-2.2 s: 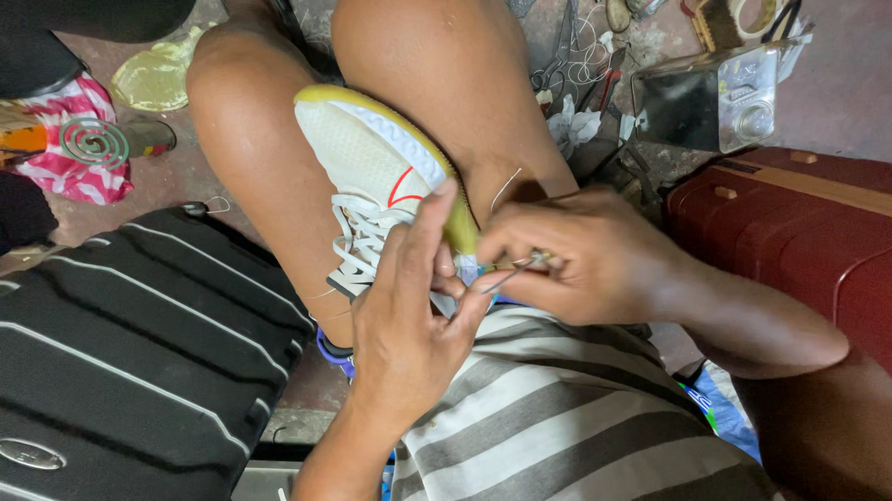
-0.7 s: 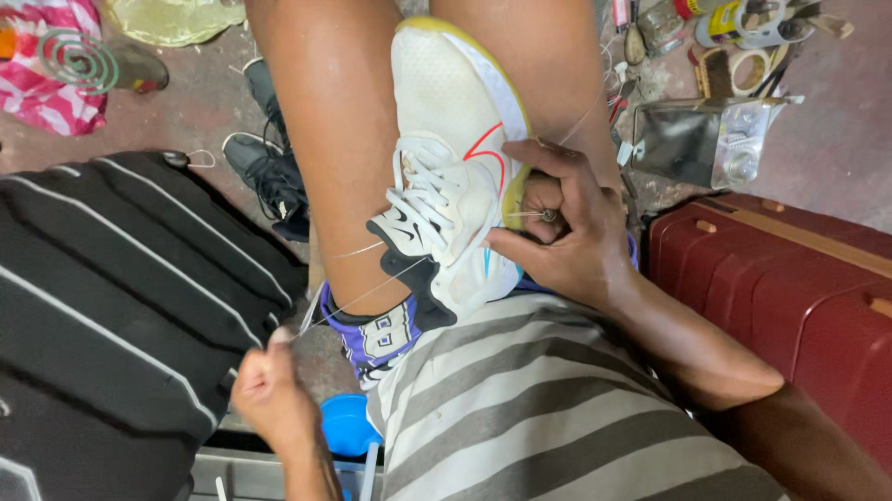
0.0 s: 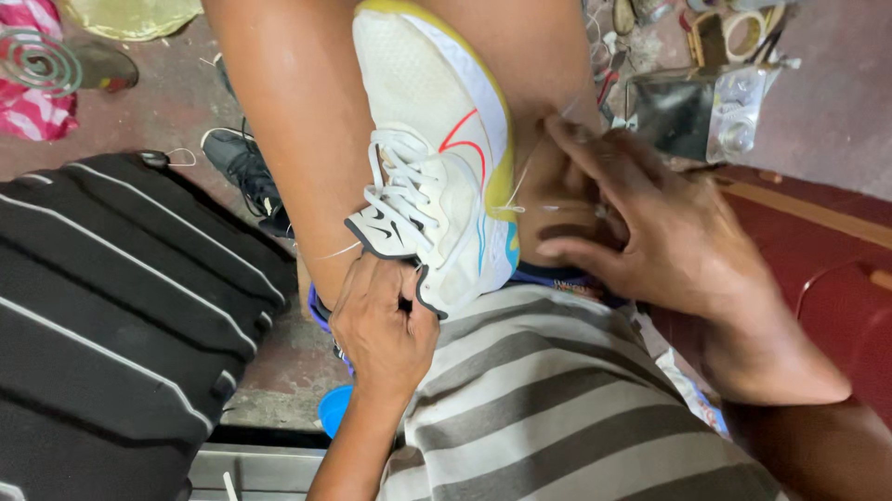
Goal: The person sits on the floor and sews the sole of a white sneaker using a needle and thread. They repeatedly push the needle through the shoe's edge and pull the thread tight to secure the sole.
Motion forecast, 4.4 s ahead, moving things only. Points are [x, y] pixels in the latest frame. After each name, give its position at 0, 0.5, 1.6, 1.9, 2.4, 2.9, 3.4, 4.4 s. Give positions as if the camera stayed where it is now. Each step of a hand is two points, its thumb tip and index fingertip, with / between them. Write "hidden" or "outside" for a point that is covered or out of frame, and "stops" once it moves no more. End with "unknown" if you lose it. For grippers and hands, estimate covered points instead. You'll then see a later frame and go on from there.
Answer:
white sneaker with yellow sole: [436, 160] [440, 158] [438, 168] [446, 159] [438, 164] [437, 163] [446, 165] [470, 164]
brass-handled sewing awl: [592, 210] [597, 205] hidden hidden [559, 207] [555, 203] [563, 202] [578, 199]
white sewing thread: [513, 199] [521, 208] [518, 183] [559, 179] [575, 165] [582, 163] [593, 154] [383, 300]
left hand: [421, 275]/[411, 284] [398, 267]/[384, 312] [471, 297]/[441, 267] [433, 223]/[432, 169] [461, 240]/[442, 191] [457, 229]/[441, 185] [478, 228]/[455, 189] [408, 327]/[355, 271]
right hand: [551, 255]/[559, 122] [545, 215]/[560, 209] [582, 137]/[583, 155] [645, 155]/[630, 151] [563, 216]/[541, 187] [562, 213]/[534, 187] [553, 233]/[535, 198] [552, 200]/[548, 184]

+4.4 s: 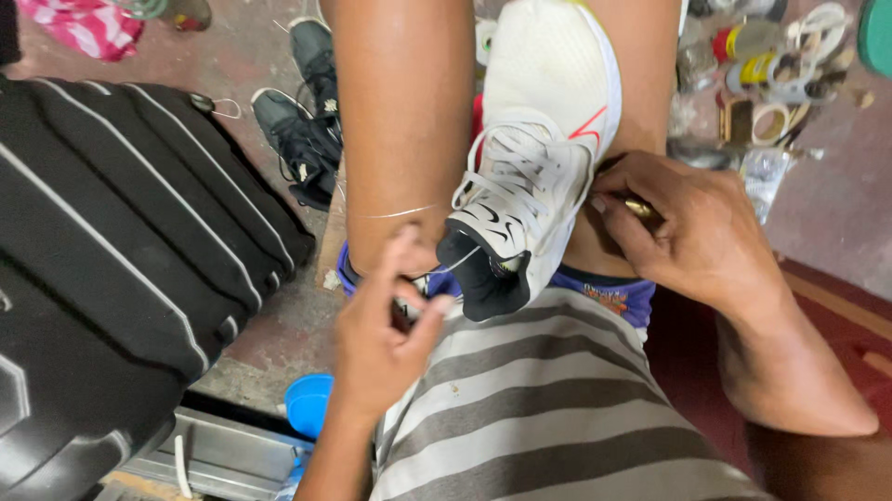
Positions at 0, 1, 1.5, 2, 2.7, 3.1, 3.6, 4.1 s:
white sneaker with yellow sole: [537, 156] [540, 173] [530, 177] [509, 173] [498, 176] [544, 143] [537, 151] [557, 141]
brass-handled sewing awl: [636, 206] hidden hidden hidden [605, 200] [614, 201] [608, 217] [666, 218]
white sewing thread: [425, 271] [420, 220] [406, 226] [402, 222] [570, 205] [606, 199] [594, 212] [615, 211]
left hand: [444, 303]/[405, 238] [509, 237]/[513, 251] [496, 251]/[505, 260] [495, 248]/[514, 240] [474, 261]/[486, 264] [554, 232]/[561, 200] [575, 217]/[580, 193] [587, 229]/[596, 180]
right hand: [610, 203]/[608, 187] [570, 216]/[547, 196] [608, 212]/[575, 187] [600, 237]/[601, 215] [608, 217]/[639, 200] [642, 217]/[638, 200] [621, 221]/[606, 221] [681, 231]/[688, 222]

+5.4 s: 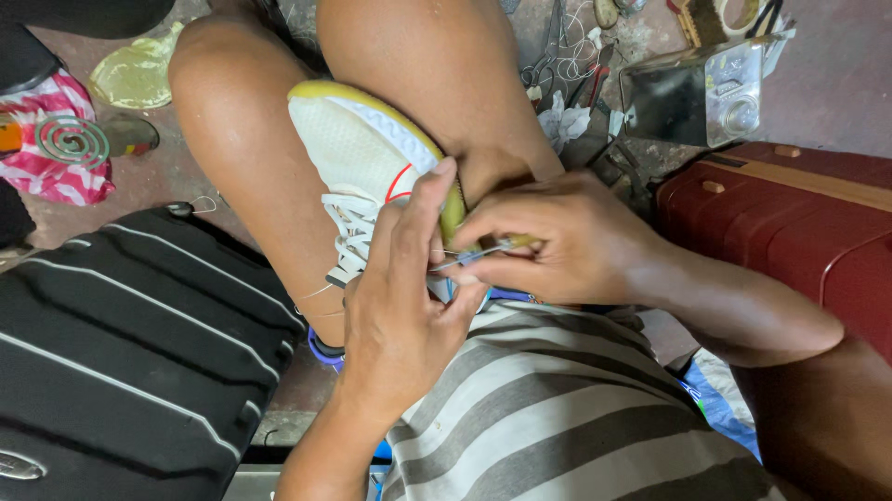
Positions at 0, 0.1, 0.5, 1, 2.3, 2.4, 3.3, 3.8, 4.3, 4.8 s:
white sneaker with yellow sole: [383, 195] [378, 189] [376, 193] [389, 222] [396, 204] [398, 200] [386, 207] [388, 217] [394, 207] [392, 210]
brass-handled sewing awl: [507, 245] [494, 230] [509, 228] [528, 227] [541, 235] [544, 235] [447, 246] [475, 244] [501, 243] [525, 241]
white sewing thread: [457, 255] [484, 259] [471, 169] [487, 229] [476, 223] [478, 222] [314, 301] [309, 307] [474, 213] [503, 190]
left hand: [490, 269]/[438, 158] [488, 266]/[424, 152] [491, 258]/[424, 152] [316, 332]/[279, 284] [392, 305]/[384, 317] [388, 302]/[383, 319] [387, 308]/[375, 309] [387, 340]/[386, 318] [418, 271]/[400, 224] [414, 263]/[401, 222]
right hand: [481, 267]/[476, 241] [473, 234]/[470, 223] [611, 191]/[594, 168] [511, 261]/[499, 191] [512, 286]/[502, 144] [504, 284]/[489, 149] [405, 252]/[422, 248] [419, 225]/[436, 230] [544, 212]/[521, 200] [495, 235]/[467, 215]

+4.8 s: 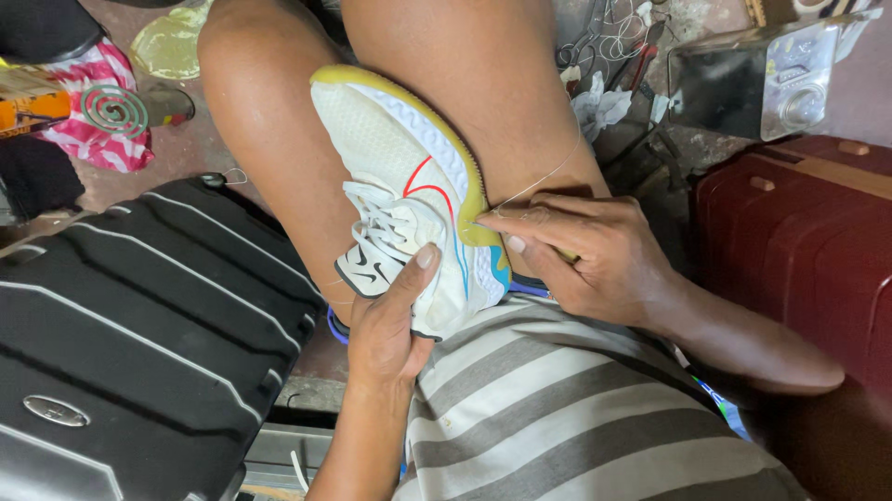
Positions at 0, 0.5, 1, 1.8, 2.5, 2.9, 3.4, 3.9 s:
white sneaker with yellow sole: [411, 202] [414, 203] [412, 199] [439, 205] [405, 207] [432, 199] stops
brass-handled sewing awl: [546, 245] hidden hidden [552, 224] hidden hidden hidden hidden
white sewing thread: [527, 188] [533, 191] [336, 289] [373, 329] [310, 300] [336, 288] [346, 284] [329, 287]
left hand: [430, 259]/[421, 214] [449, 268]/[439, 232] [455, 257]/[455, 240] [392, 328]/[361, 310] [415, 288]/[422, 287] [430, 287]/[446, 287] [439, 289]/[443, 301] [435, 283]/[454, 259]
right hand: [515, 237]/[488, 214] [541, 243]/[500, 219] [489, 225]/[493, 215] [514, 229]/[509, 206] [478, 243]/[481, 223] [511, 232]/[499, 225] [488, 241]/[487, 224] [497, 245]/[503, 231]

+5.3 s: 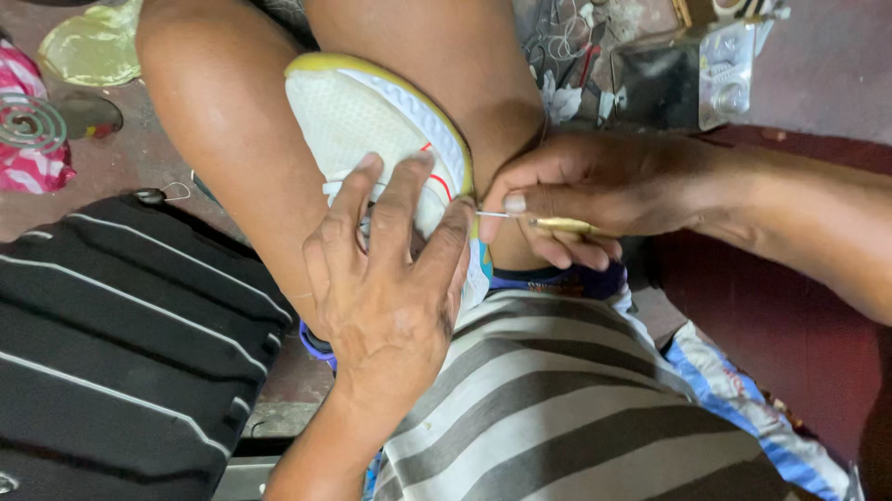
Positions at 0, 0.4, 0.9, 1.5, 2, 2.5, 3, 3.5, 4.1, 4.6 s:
white sneaker with yellow sole: [390, 184] [390, 184] [390, 187] [393, 189] [387, 187] [388, 185] [393, 184] [404, 206] [390, 190] [403, 194]
brass-handled sewing awl: [546, 221] [555, 207] [554, 212] [533, 235] [573, 219] [643, 29] [575, 124] [510, 213] [495, 199] [564, 219]
white sewing thread: [482, 213] [503, 211] [499, 215] [459, 222] [487, 245] [515, 158] [513, 146] [493, 215] [472, 200] [483, 206]
left hand: [467, 238]/[459, 206] [460, 229]/[451, 208] [485, 246]/[465, 203] [446, 237]/[445, 226] [491, 249]/[480, 147] [503, 260]/[443, 136] [473, 286]/[473, 209] [378, 316]/[348, 335] [313, 356]/[300, 353] [394, 287]/[385, 307]
right hand: [509, 205]/[485, 237] [609, 227]/[566, 194] [578, 223]/[563, 203] [502, 260]/[484, 218] [535, 252]/[545, 240] [614, 59]/[647, 45] [517, 226]/[497, 189] [452, 257]/[470, 159] [442, 235]/[461, 147] [530, 274]/[513, 132]

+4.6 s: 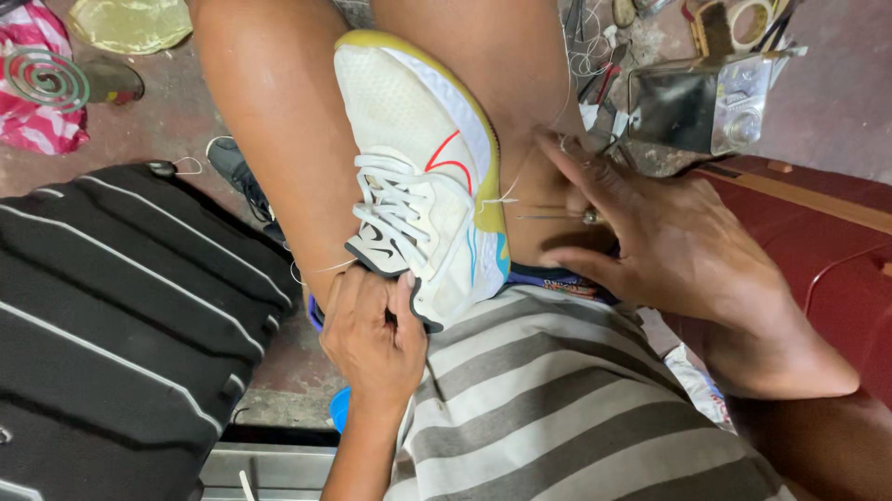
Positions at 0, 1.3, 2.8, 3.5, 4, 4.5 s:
brass-handled sewing awl: [585, 216] [579, 182] [506, 181] [611, 137] [560, 212] [529, 198]
white sewing thread: [505, 198] [504, 206] [403, 275] [530, 148] [529, 140] [528, 137]
left hand: [408, 273]/[397, 292] [394, 291]/[382, 318] [391, 292]/[378, 326] [433, 248]/[429, 217] [432, 230]/[420, 192] [439, 246]/[423, 211]
right hand: [545, 269]/[544, 125] [538, 199]/[553, 185] [457, 172]/[477, 181] [638, 126]/[606, 125] [541, 206]/[510, 184] [545, 209]/[513, 184]

